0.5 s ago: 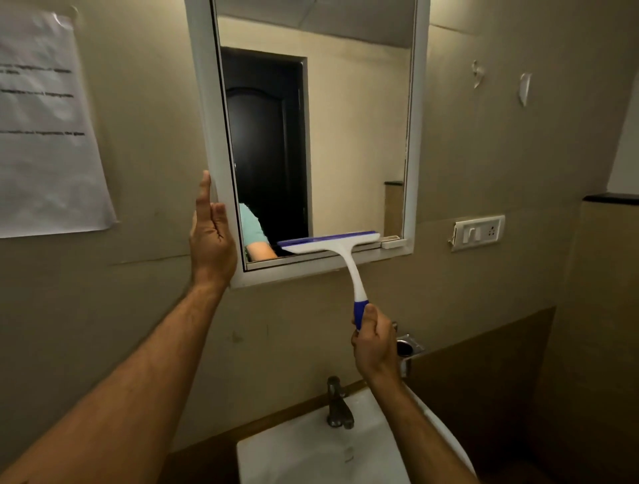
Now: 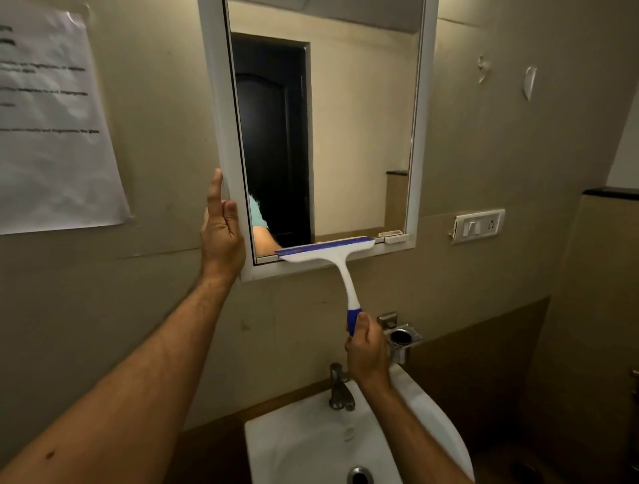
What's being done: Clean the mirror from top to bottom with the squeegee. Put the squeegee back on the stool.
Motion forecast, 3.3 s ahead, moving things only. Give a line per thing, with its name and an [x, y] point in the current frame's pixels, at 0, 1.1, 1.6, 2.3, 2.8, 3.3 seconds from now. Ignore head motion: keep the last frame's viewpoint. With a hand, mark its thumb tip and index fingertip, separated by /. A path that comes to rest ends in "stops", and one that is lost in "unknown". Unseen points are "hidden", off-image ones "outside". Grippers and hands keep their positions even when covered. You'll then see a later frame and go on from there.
white squeegee with blue handle: [348, 283] [189, 415] outside outside outside outside
left hand: [230, 197]/[217, 166] [26, 443]/[31, 396] outside outside outside outside
right hand: [359, 312]/[347, 326] [214, 433]/[198, 454] outside outside outside outside

